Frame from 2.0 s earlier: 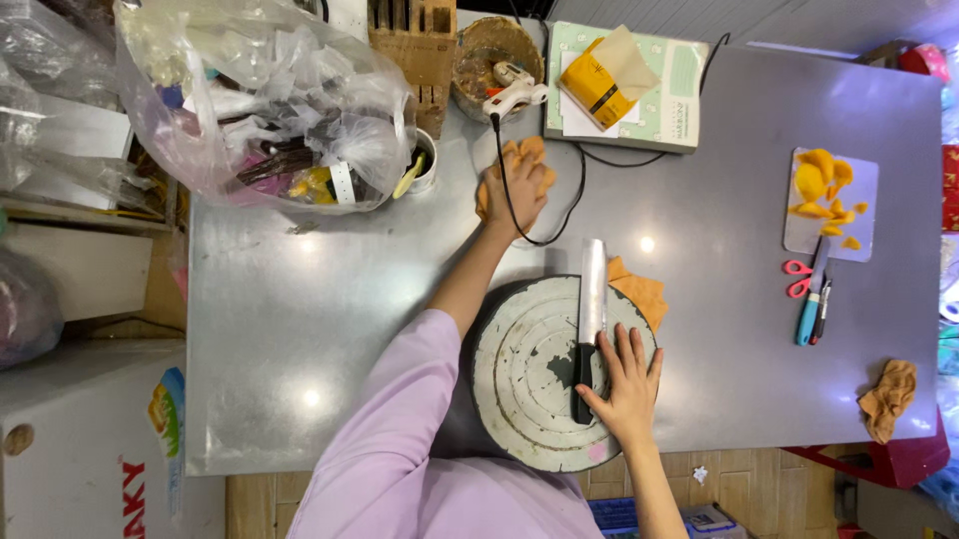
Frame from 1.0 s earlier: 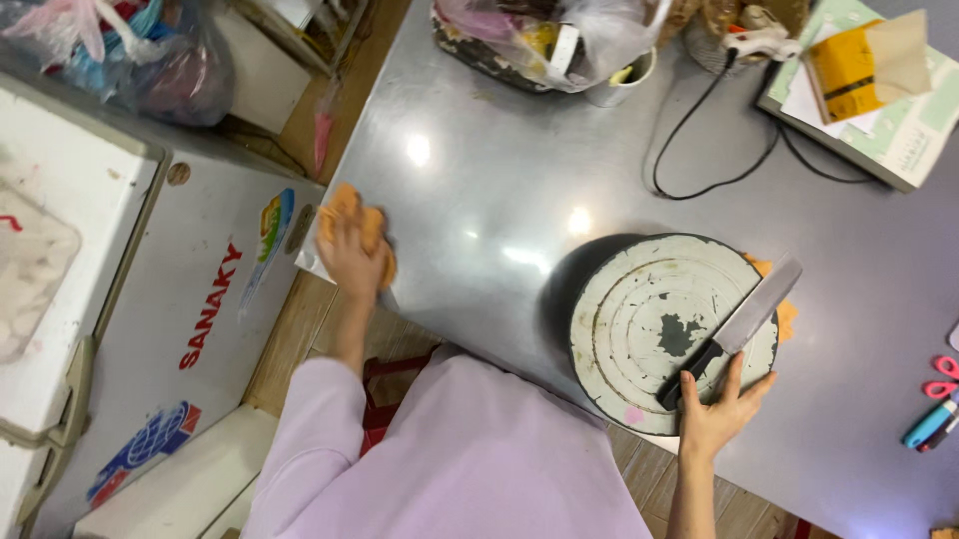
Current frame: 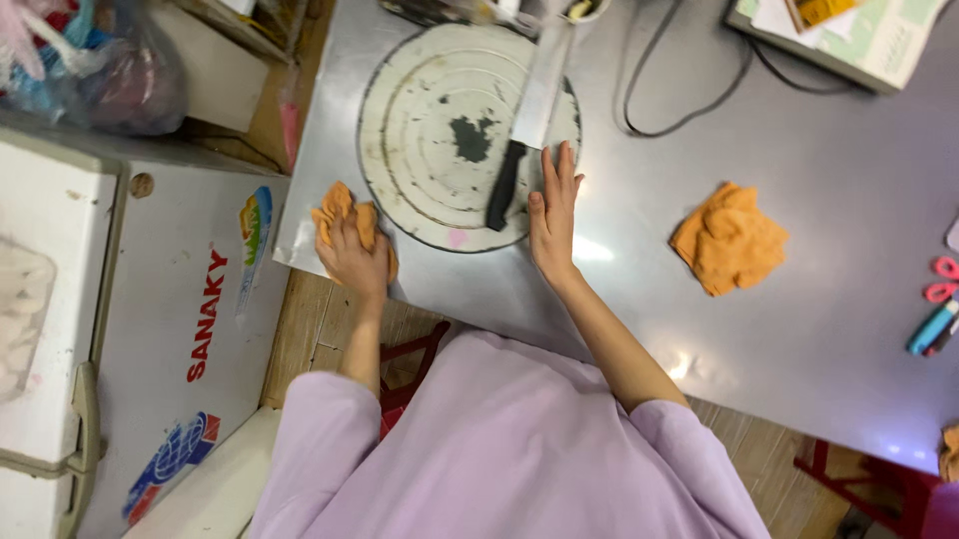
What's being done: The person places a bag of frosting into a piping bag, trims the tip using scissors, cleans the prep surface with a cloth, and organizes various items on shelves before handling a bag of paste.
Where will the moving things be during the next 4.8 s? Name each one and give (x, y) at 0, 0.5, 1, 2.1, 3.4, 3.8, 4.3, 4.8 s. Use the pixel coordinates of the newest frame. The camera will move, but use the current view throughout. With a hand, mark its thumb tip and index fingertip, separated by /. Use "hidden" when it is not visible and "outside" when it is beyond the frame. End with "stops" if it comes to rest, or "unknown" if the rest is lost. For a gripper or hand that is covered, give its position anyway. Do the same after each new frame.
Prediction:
orange cloth: (351, 229) (578, 231) (447, 282) (637, 73) (639, 311) (366, 250) (347, 129) (370, 78)
folded orange cloth: (730, 240) (731, 234) (754, 252) (736, 303) (766, 380) (660, 329) (410, 280) (372, 245)
left hand: (378, 236)/(353, 212) (604, 251)/(607, 219) (460, 283)/(446, 264) (664, 91)/(678, 55) (637, 346)/(672, 322) (391, 252)/(374, 229) (378, 140)/(364, 106) (397, 95)/(390, 42)
right hand: (533, 193)/(544, 152) (699, 268)/(742, 238) (731, 287)/(773, 265) (710, 323)/(738, 297) (759, 389)/(791, 380) (617, 330)/(638, 307) (392, 312)/(379, 299) (356, 274)/(337, 259)

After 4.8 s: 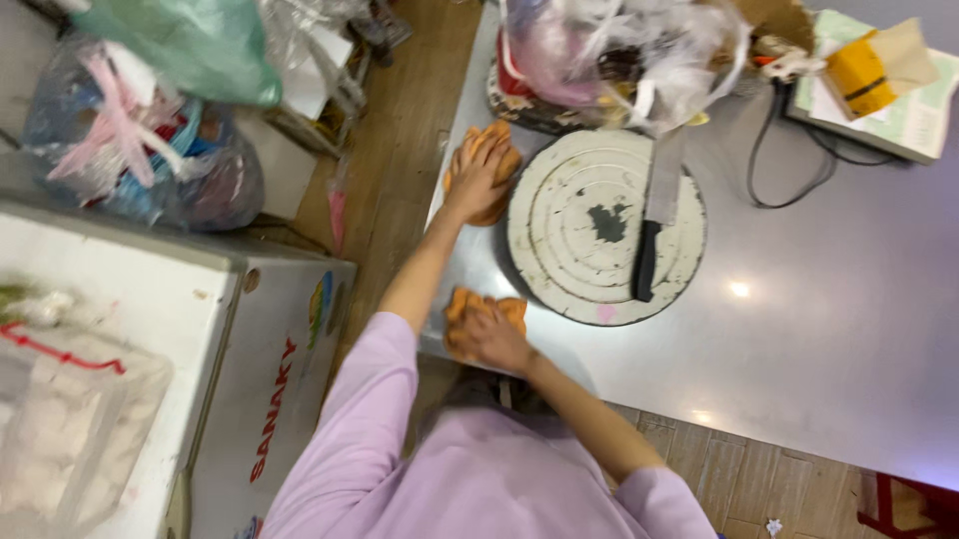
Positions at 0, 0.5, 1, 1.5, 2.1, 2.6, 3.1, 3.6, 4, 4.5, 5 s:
orange cloth: (482, 172) (475, 207) stops
folded orange cloth: (484, 322) (458, 272) (442, 309) stops
clear plastic box with red latches and tubs on top: (67, 427) (67, 427) (67, 427) (67, 427) (29, 432) outside outside outside (784, 451) outside hidden
left hand: (508, 186)/(506, 143) (411, 385)/(387, 364) (433, 411)/(400, 405) (349, 513)/(332, 522) (27, 532)/(52, 520) outside outside (697, 464)/(703, 451) (756, 309)/(765, 292) outside outside
right hand: (467, 352)/(451, 338) (440, 313)/(423, 264) (522, 373)/(516, 368) (339, 416)/(298, 447) (114, 360)/(122, 321) (136, 476)/(125, 456) outside outside (636, 440)/(653, 446) outside outside

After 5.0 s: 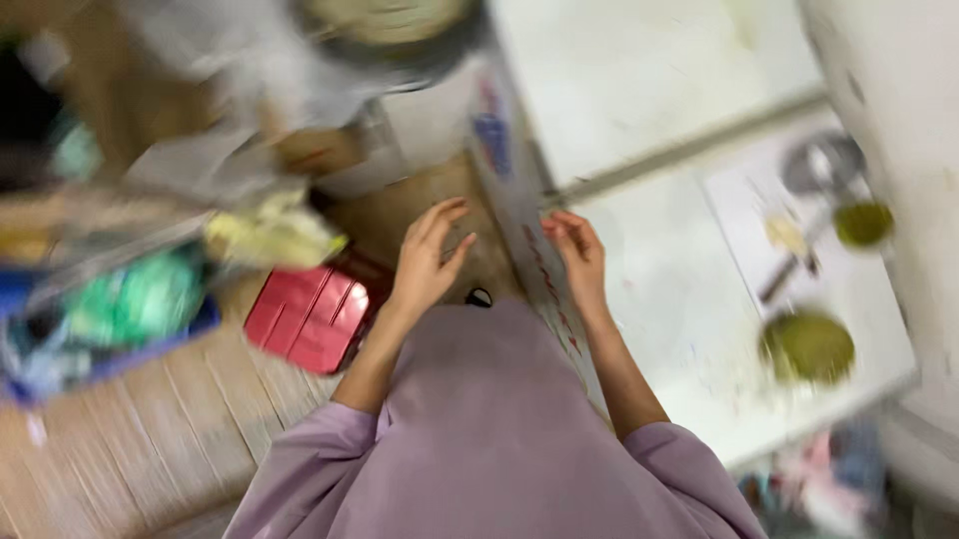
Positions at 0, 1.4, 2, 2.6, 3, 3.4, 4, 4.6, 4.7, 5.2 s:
white square board: (794, 232) (769, 217) (719, 148) (665, 42) stops
metal ring mold: (821, 165) (793, 171) (749, 110) outside stops
long wooden-handled knife: (802, 252) (780, 241) (728, 177) (680, 64) stops
small green cake round: (863, 223) (825, 230) (781, 160) (740, 53) stops
clear plastic bag with green cake round: (808, 346) (808, 346) (808, 346) (808, 346) (782, 356) (690, 419) (709, 342) (695, 305) (683, 309) (779, 263)
left hand: (472, 237)/(467, 207) (690, 218)/(706, 179) (618, 110)/(623, 100) (656, 66)/(675, 45) (776, 342)/(796, 345) (778, 448)/(792, 453) (772, 349)/(765, 356) (728, 341)/(743, 299) (720, 367)/(753, 315) (930, 203)/(942, 203)
right hand: (560, 227)/(554, 213) (719, 340)/(740, 337) (679, 257)/(703, 254) (763, 394)/(805, 445) (773, 423)/(773, 424) (807, 478)/(817, 492) (805, 386)/(816, 398) (751, 369)/(772, 397) (759, 338)/(791, 365) (909, 375)/(947, 396)

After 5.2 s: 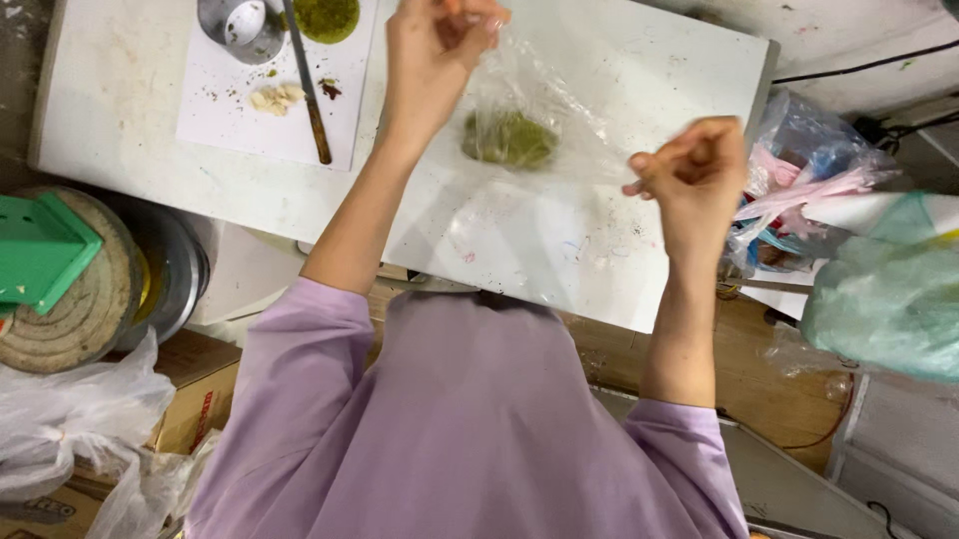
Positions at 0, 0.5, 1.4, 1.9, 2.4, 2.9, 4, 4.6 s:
small green cake round: (325, 15) (325, 15) (325, 15) (325, 15) (325, 15) (325, 4) (358, 236) (434, 230)
clear plastic bag with green cake round: (512, 135) (476, 167) (464, 182) (476, 169) (439, 178) (424, 154) (464, 181) (457, 182)
left hand: (479, 26)/(477, 23) (450, 247)/(436, 245) (447, 216)/(439, 204) (437, 163)/(431, 164) (421, 135)/(411, 132) (375, 52)/outside (332, 258)/(349, 207) (439, 250)/(421, 212)
right hand: (635, 152)/(674, 137) (491, 284)/(505, 239) (497, 213)/(485, 200) (500, 179)/(510, 182) (491, 167)/(497, 178) (475, 135)/(472, 151) (434, 231)/(442, 238) (399, 256)/(402, 259)

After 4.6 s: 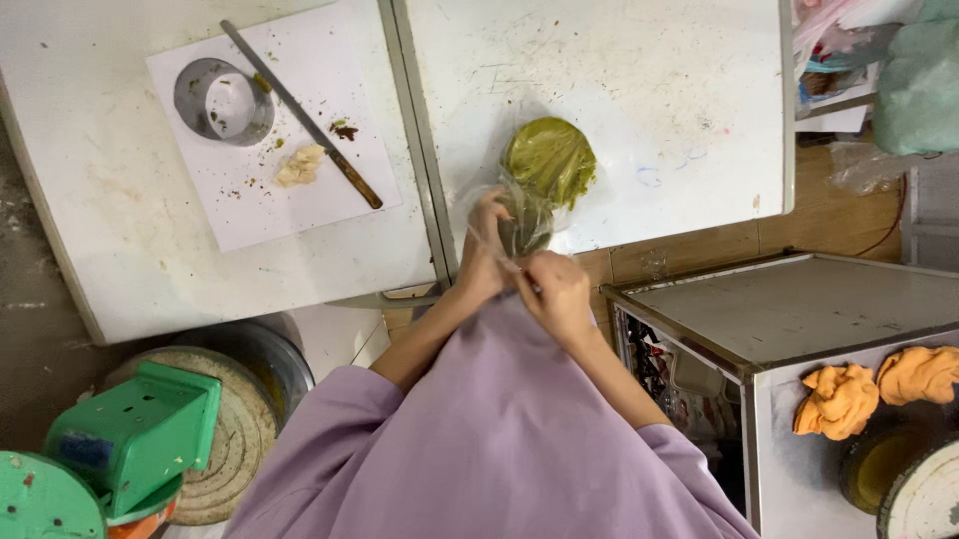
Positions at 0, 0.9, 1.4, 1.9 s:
small green cake round: (523, 223) (559, 172) (547, 184) (550, 180)
left hand: (536, 240)/(504, 212) (567, 200)/(532, 166) (542, 222)/(519, 188) (555, 217)/(528, 174)
right hand: (517, 267)/(523, 268) (470, 285)/(476, 281) (538, 194)/(535, 152) (538, 143)/(538, 134)

